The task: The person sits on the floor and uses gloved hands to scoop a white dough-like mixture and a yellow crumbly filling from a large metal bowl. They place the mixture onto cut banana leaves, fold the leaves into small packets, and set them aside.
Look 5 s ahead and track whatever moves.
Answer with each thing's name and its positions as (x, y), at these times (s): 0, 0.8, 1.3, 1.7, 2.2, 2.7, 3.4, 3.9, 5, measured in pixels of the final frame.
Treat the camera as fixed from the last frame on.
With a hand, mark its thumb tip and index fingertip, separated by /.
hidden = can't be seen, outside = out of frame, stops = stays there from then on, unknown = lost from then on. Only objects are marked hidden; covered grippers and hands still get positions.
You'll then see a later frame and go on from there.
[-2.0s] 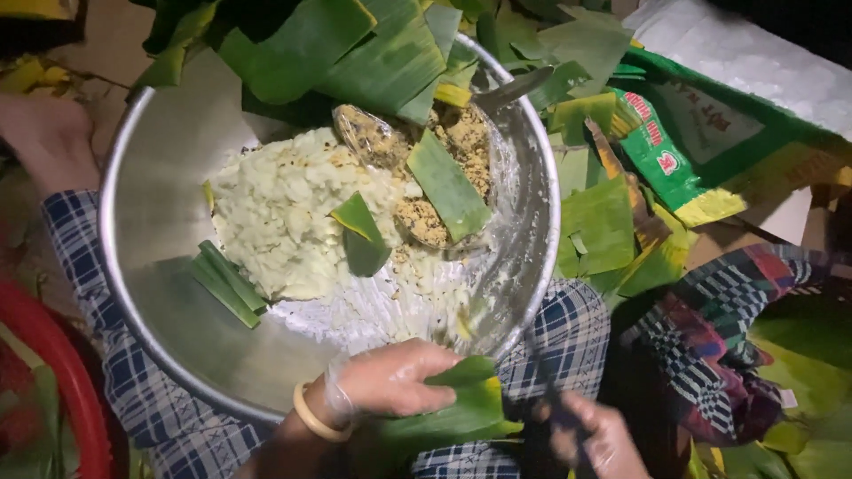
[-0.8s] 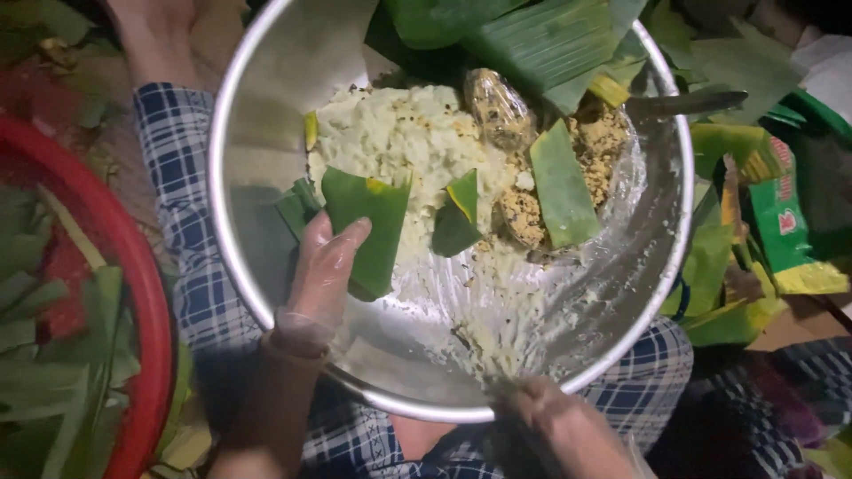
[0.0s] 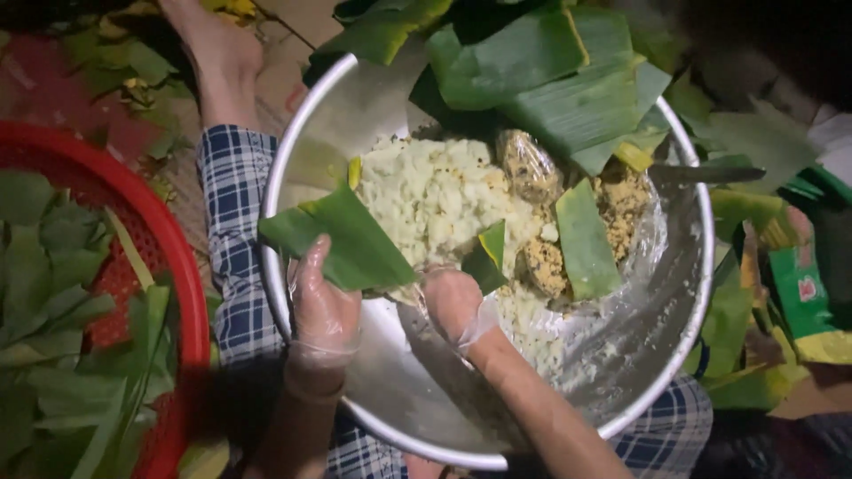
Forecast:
wide cut banana leaf wrapper: (341, 241) (385, 188) stops
lump of white dough: hidden (502, 407) hidden hidden hidden hidden (463, 269) (456, 274) (452, 264)
left hand: (325, 233)/(326, 217) (345, 239)/(324, 209) (422, 235)/(418, 216) (451, 247)/(456, 231) (465, 260)/(473, 244) (477, 266)/(486, 251) (458, 247)/(477, 230) (462, 247)/(467, 233) (460, 257)/(466, 233)
right hand: (442, 289)/(431, 290) (512, 424)/(504, 398) (471, 406)/(465, 404) (526, 414)/(502, 399) (501, 382)/(507, 393) (519, 436)/(514, 436) (458, 293)/(455, 266) (596, 259)/(620, 221) (541, 266)/(544, 257)

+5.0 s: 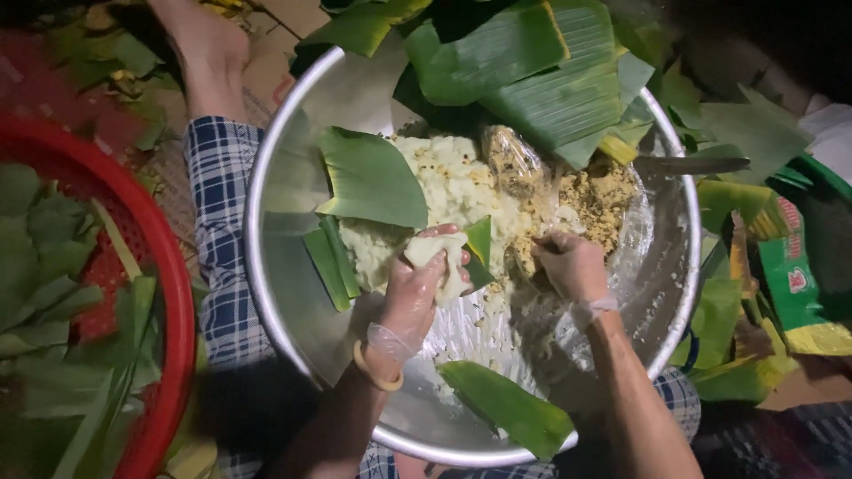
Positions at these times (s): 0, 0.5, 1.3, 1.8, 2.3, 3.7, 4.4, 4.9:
wide cut banana leaf wrapper: (370, 181) (370, 181) (370, 181) (370, 181) (370, 181) (400, 267) (394, 257) (401, 254)
lump of white dough: (438, 259) (437, 251) (435, 267) (441, 270) (441, 262) hidden (393, 258) (402, 253)
left hand: (446, 252)/(451, 228) (417, 228)/(456, 219) (427, 237)/(440, 209) (433, 254)/(440, 239) (438, 250)/(439, 224) (380, 231)/(395, 212) (371, 231)/(381, 228) (380, 232)/(388, 223)
right hand: (529, 263)/(532, 254) (434, 282)/(433, 268) (438, 279)/(442, 216) (447, 287)/(453, 272) (456, 271)/(471, 235) (402, 254)/(401, 210) (409, 300)/(393, 245) (419, 325)/(388, 272)

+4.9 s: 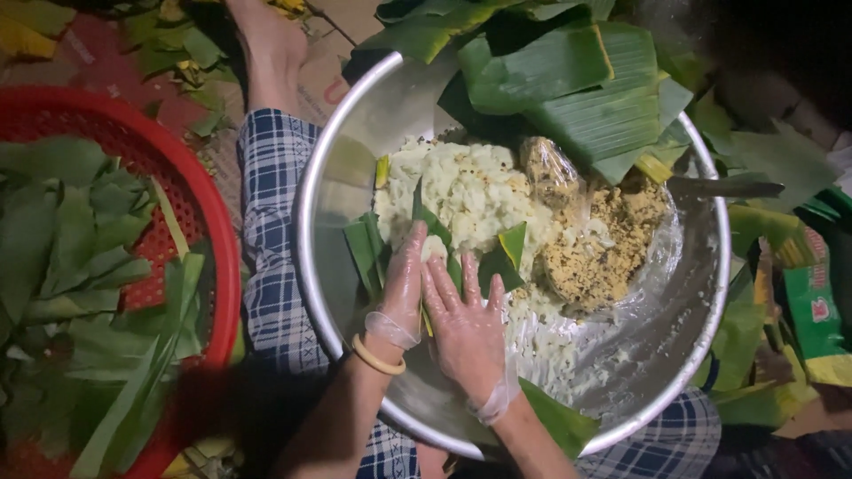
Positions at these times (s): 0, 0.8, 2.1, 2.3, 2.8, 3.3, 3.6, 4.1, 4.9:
small pale green leaf scrap: hidden hidden hidden hidden hidden (457, 336) (476, 331) (513, 322) (513, 322)
lump of white dough: (434, 253) (441, 268) (440, 276) (439, 275) (438, 272) (437, 271) (440, 263) (440, 251) (433, 257)
left hand: (417, 230)/(421, 223) (455, 224)/(442, 234) (453, 213)/(410, 229) (446, 226)/(408, 239) (443, 226)/(405, 242) (442, 227)/(434, 226) (422, 223)/(424, 224) (418, 223)/(409, 220) (420, 223)/(420, 222)
right hand: (444, 324)/(420, 270) (437, 288)/(456, 248) (453, 304)/(458, 266) (455, 304)/(457, 266) (458, 298)/(449, 300) (469, 326)/(473, 324) (514, 318)/(499, 293) (442, 299)/(430, 248) (443, 336)/(422, 274)

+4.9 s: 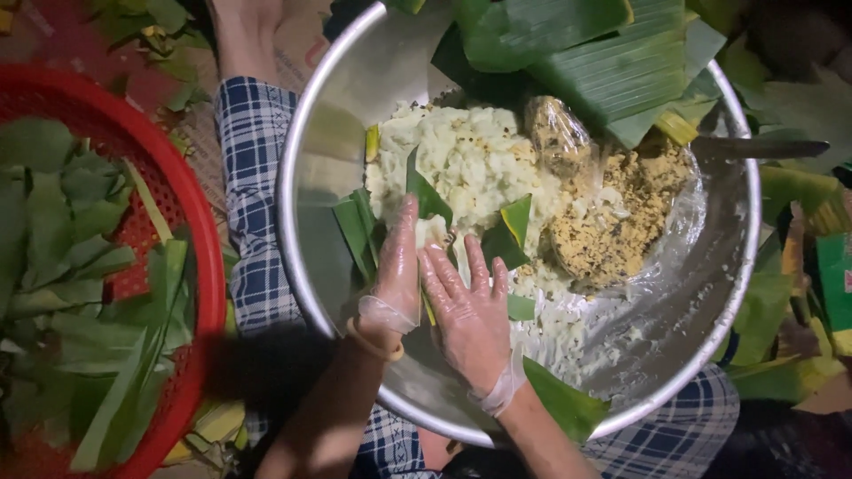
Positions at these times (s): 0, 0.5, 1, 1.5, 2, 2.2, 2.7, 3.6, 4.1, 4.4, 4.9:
wide cut banana leaf wrapper: (430, 229) (430, 228) (428, 227) (427, 226) (427, 226) (427, 226) (427, 225) (430, 226) (436, 224) (446, 218) (440, 226)
lump of white dough: (433, 237) (432, 234) (431, 231) (431, 230) (432, 229) (432, 229) (432, 228) (436, 233) (442, 241) (447, 241) (454, 240)
left hand: (415, 202)/(417, 199) (416, 199)/(417, 202) (414, 197)/(416, 206) (422, 199)/(421, 204) (424, 198)/(423, 203) (422, 199)/(421, 205) (420, 202)/(423, 205) (424, 211)/(429, 204) (420, 216)/(431, 197) (457, 204)/(487, 211) (423, 196)/(436, 211)
right hand: (446, 318)/(422, 254) (446, 287)/(420, 252) (440, 287)/(420, 249) (440, 293)/(420, 249) (435, 294)/(419, 250) (435, 295)/(419, 250) (432, 295)/(420, 251) (436, 297)/(422, 252) (452, 290)/(454, 238) (439, 265)/(435, 224) (441, 299)/(429, 246)

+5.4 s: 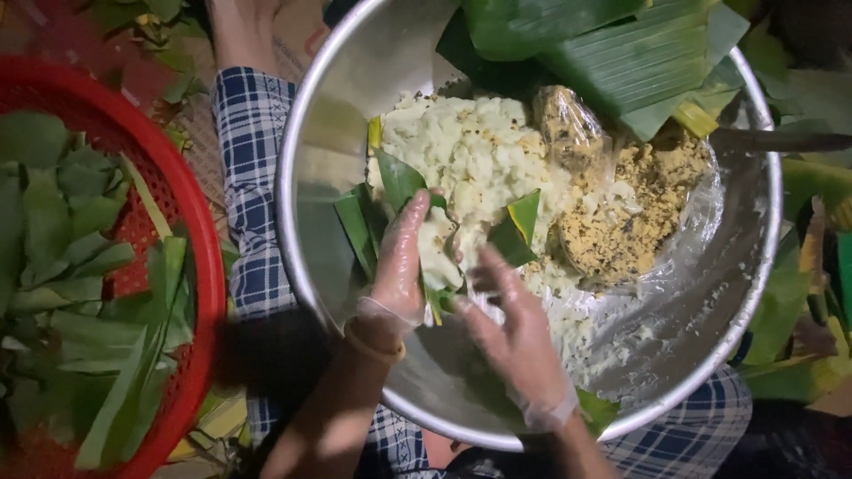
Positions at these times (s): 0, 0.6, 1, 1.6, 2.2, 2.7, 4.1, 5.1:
wide cut banana leaf wrapper: (426, 233) (433, 237) (430, 237) (433, 235) (444, 257) (442, 256) (172, 339) hidden
lump of white dough: (438, 249) (449, 250) (446, 249) (447, 238) (456, 241) hidden hidden hidden
left hand: (424, 190)/(453, 192) (434, 203)/(464, 218) (429, 201)/(455, 216) (435, 202)/(446, 200) (440, 210)/(470, 221) (446, 212)/(472, 210) (112, 297)/(131, 303) (411, 237)/(424, 218)
right hand: (460, 299)/(480, 245) (464, 293)/(460, 290) (466, 289)/(461, 294) (444, 266)/(462, 234) (426, 249)/(448, 223) (445, 255)/(417, 248) (474, 375)/(461, 352) (429, 269)/(431, 263)

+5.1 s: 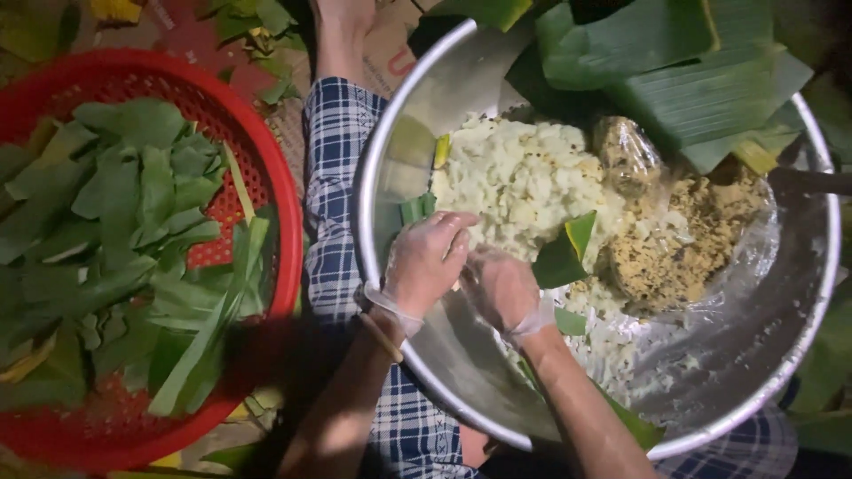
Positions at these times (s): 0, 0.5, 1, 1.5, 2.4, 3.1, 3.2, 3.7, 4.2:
long light green banana leaf piece: (606, 412) (606, 412) (606, 412) (606, 412) (606, 412) (613, 288) (578, 164) (550, 95) (550, 95)
small folded leaf piece with yellow edge: (566, 253) (566, 253) (574, 240) (497, 151) (469, 178) stops
small pale green leaf scrap: (568, 322) (568, 322) (568, 322) (445, 142) hidden hidden hidden hidden hidden
handful of white dough: hidden hidden hidden hidden hidden (627, 332) (615, 338) (557, 374) (562, 288)
left hand: (466, 235)/(479, 219) (457, 228)/(469, 212) (581, 246)/(548, 281) (473, 186)/(473, 177) (565, 319)/(573, 316) (593, 250)/(598, 256) (544, 154)/(531, 134) (553, 255)/(574, 238) (562, 229)/(588, 238)
right hand: (470, 273)/(472, 269) (516, 389)/(493, 371) (508, 405)/(510, 424) (574, 263)/(563, 251) (624, 377)/(620, 349) (642, 364)/(640, 330) (619, 349)/(609, 332) (553, 365)/(553, 357) (571, 272)/(558, 252)

